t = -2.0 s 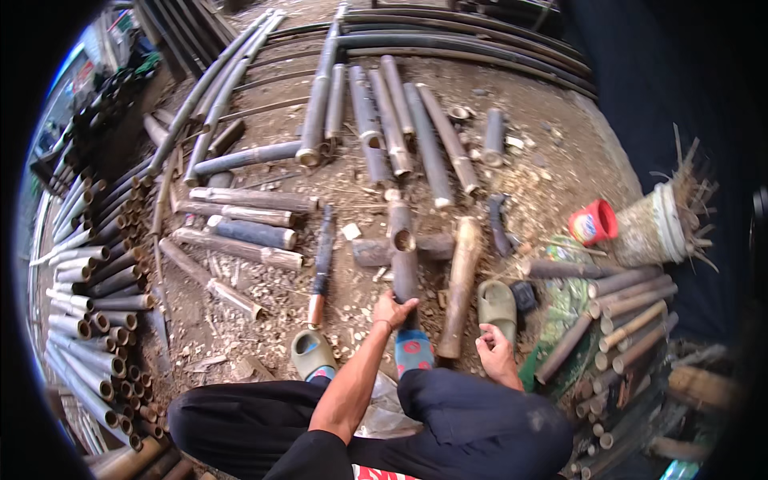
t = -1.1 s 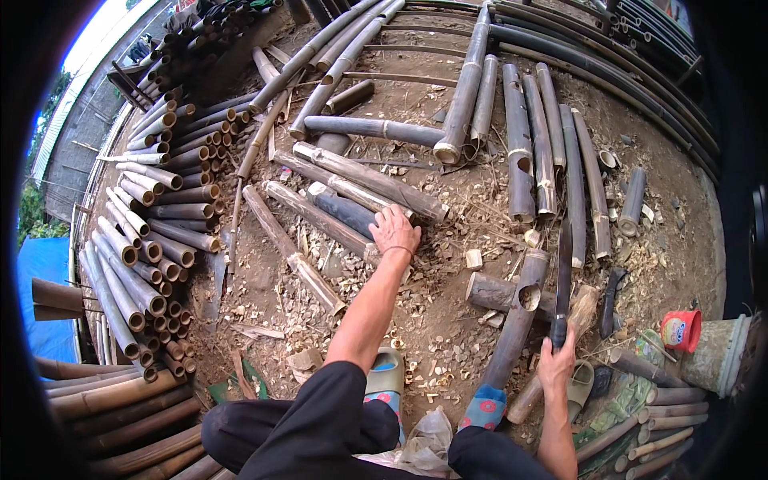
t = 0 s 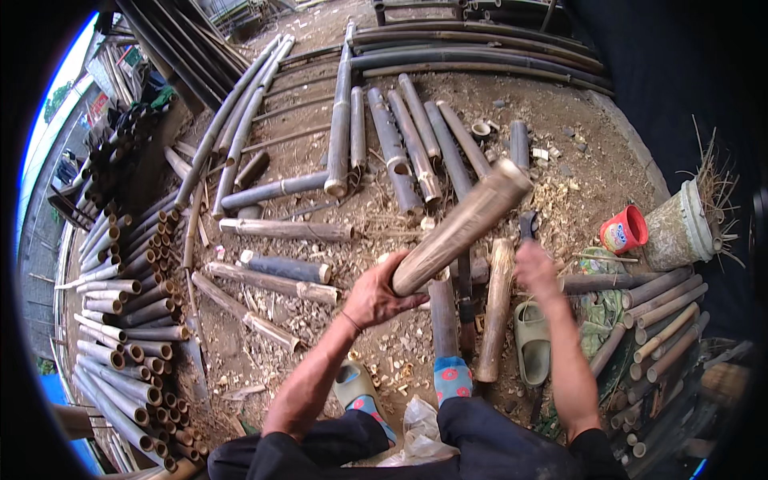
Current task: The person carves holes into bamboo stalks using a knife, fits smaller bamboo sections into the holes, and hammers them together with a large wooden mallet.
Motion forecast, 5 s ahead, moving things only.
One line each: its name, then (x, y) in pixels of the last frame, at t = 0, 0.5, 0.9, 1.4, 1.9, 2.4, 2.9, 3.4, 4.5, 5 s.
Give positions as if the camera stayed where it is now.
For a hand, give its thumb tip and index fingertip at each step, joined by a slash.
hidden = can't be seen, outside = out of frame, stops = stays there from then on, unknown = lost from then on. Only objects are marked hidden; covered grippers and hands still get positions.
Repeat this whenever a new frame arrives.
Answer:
long machete with wooden handle: (464, 294) (466, 276) (487, 276) (519, 277) (510, 286) (487, 318) (614, 278) (633, 235) (381, 250) (393, 321)
frayed wooden club mallet: (496, 308) (496, 308) (496, 308) (496, 308) (496, 308) (496, 308) (496, 308) (496, 308) (494, 307) (588, 282)
brown bamboo section: (438, 248) (402, 253) (321, 337) (368, 359) (371, 365) (387, 374) (305, 271) (285, 247) stops
left hand: (428, 298)/(413, 253) (425, 290)/(403, 264) (346, 335)/(330, 305) (376, 366)/(362, 332) (377, 378)/(361, 343) (407, 400)/(379, 368) (307, 254)/(314, 257) (349, 273)/(350, 269) (365, 298)/(358, 292) (377, 326)/(349, 327)
right hand: (521, 248)/(519, 245) (461, 322)/(473, 303) (484, 325)/(492, 313) (526, 324)/(524, 310) (521, 330)/(517, 317) (510, 325)/(517, 319) (620, 311)/(628, 305) (650, 252)/(653, 250) (480, 342)/(501, 329) (573, 325)/(570, 281)

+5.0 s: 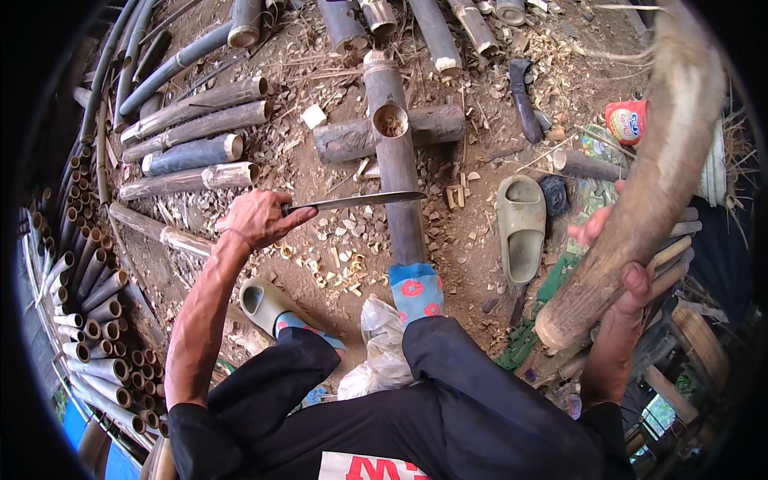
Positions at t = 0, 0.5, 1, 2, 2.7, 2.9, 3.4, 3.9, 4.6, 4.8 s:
long machete with wooden handle: (336, 203) (334, 206) (343, 200) (335, 194) (345, 256) (344, 254) (343, 254) (344, 251) (341, 239) (344, 239)
frayed wooden club mallet: (648, 198) (579, 180) (521, 166) (496, 185) (547, 182) (545, 180) (524, 185) (478, 197) (480, 244) (455, 348)
left hand: (315, 212)/(280, 218) (314, 218)/(279, 223) (323, 209)/(297, 210) (318, 203)/(281, 196) (315, 273)/(308, 262) (314, 273)/(307, 262) (310, 271)/(305, 261) (312, 265)/(306, 258) (309, 252)/(303, 249) (311, 250)/(306, 246)
right hand: (625, 265)/(612, 180) (534, 273)/(544, 201) (493, 246)/(513, 187) (502, 254)/(529, 194) (524, 250)/(554, 191) (521, 252)/(552, 192) (511, 259)/(543, 191) (493, 276)/(510, 209) (504, 263)/(480, 234) (481, 297)/(464, 286)

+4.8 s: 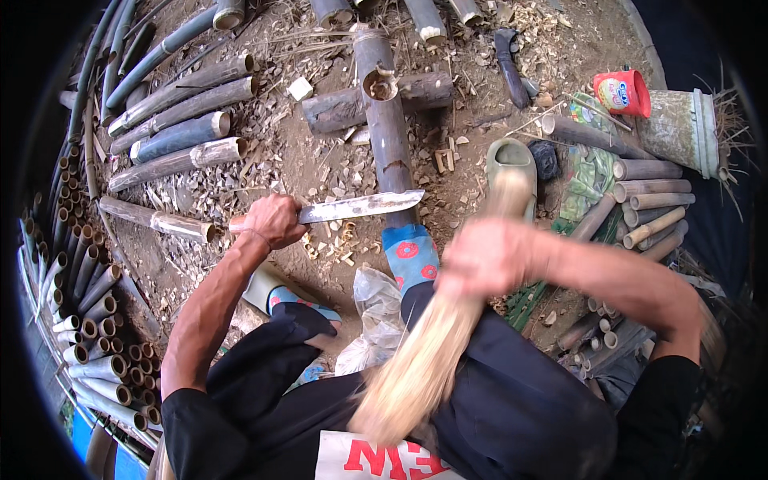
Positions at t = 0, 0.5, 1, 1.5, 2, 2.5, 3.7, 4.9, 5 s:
long machete with wooden handle: (330, 211) (328, 209) (329, 203) (328, 209) (320, 167) (317, 170) (292, 221) (277, 144) (277, 144)
frayed wooden club mallet: (450, 312) (471, 213) (440, 310) (472, 262) (563, 171) (435, 173) (415, 181) (409, 292) (409, 292)
left hand: (297, 224)/(292, 221) (298, 223)/(291, 220) (300, 211)/(293, 210) (309, 216)/(289, 208) (302, 178)/(266, 185) (304, 180)/(276, 186) (298, 225)/(291, 211) (342, 230)/(332, 225) (359, 233)/(349, 232)
right hand: (472, 256)/(454, 244) (498, 231)/(473, 201) (475, 253)/(455, 233) (506, 297)/(506, 249) (544, 242)/(552, 200) (468, 221)/(489, 160) (477, 209)/(472, 152) (496, 124)/(500, 114) (507, 79)/(520, 64)

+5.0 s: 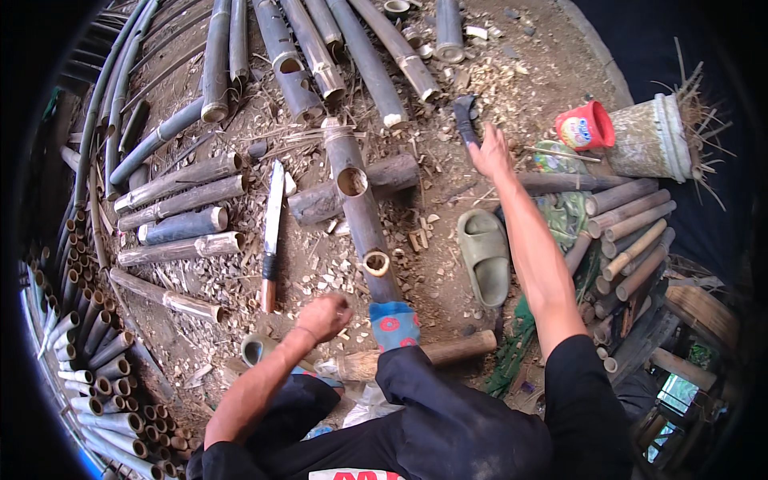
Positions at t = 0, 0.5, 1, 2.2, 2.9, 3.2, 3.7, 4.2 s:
short curved carving knife: (468, 130) (452, 219) (401, 285) (382, 269) (393, 300) (394, 286) (376, 264) (351, 313)
left hand: (351, 310)/(343, 309) (421, 315)/(438, 302) (402, 279)/(426, 276) (390, 270)/(410, 271) (394, 291)/(405, 312) (398, 280)/(406, 304) (380, 282)/(407, 280) (357, 346)/(345, 336)
right hand: (473, 147)/(483, 129) (462, 244)/(459, 213) (429, 300)/(425, 288) (405, 287)/(404, 273) (399, 318)/(400, 299) (403, 311)/(401, 285) (399, 276)/(404, 268) (349, 304)/(349, 320)

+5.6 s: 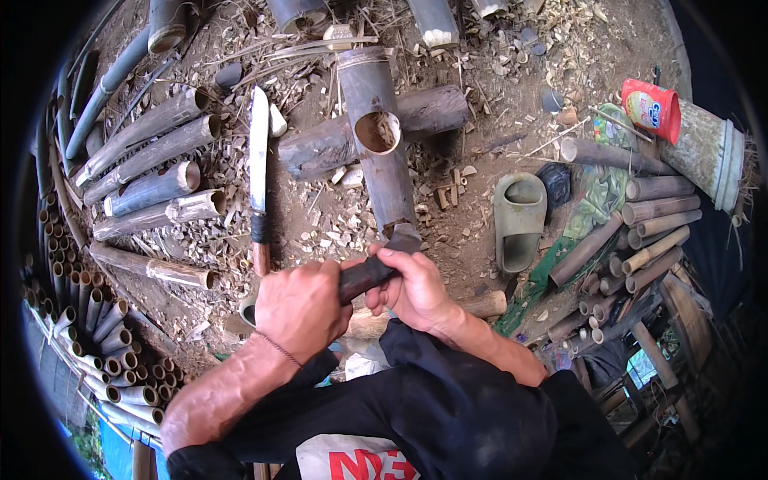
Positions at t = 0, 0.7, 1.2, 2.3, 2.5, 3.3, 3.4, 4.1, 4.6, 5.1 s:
short curved carving knife: (370, 271) (382, 291) (361, 284) (398, 288) (421, 279) (412, 290) (404, 288) (425, 281) (373, 258) (372, 189)
left hand: (343, 302)/(331, 287) (354, 327)/(351, 302) (322, 299)/(328, 283) (378, 326)/(375, 301) (422, 324)/(406, 302) (379, 327)/(377, 300) (363, 314)/(364, 298) (426, 321)/(413, 299) (338, 271)/(330, 264) (397, 229)/(381, 225)
right hand: (388, 249)/(368, 252) (390, 277)/(377, 279) (372, 278)/(350, 276) (397, 278)/(391, 279) (415, 272)/(414, 273) (404, 284)/(395, 288) (405, 284)/(393, 286) (413, 281)/(413, 277) (385, 249)/(369, 244) (421, 224)/(391, 221)

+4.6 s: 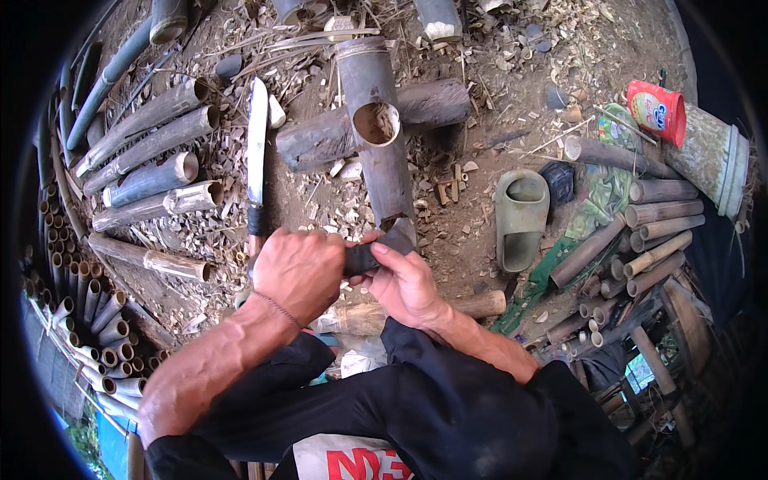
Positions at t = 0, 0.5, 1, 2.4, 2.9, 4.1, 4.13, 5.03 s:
short curved carving knife: (370, 253) (371, 183) (379, 283) (428, 275) (412, 272) (414, 275) (419, 269) (422, 232)
left hand: (334, 266)/(326, 258) (395, 225)/(378, 219) (366, 305)/(356, 293) (424, 261)/(433, 279) (417, 259)/(422, 262) (414, 252)/(411, 267) (422, 251)/(421, 260) (396, 252)/(419, 275)
right hand: (382, 245)/(366, 239) (420, 220)/(389, 216) (382, 270)/(375, 270) (434, 289)/(423, 264) (418, 298)/(415, 265) (413, 292)/(415, 257) (422, 288)/(423, 256) (448, 249)/(442, 237)

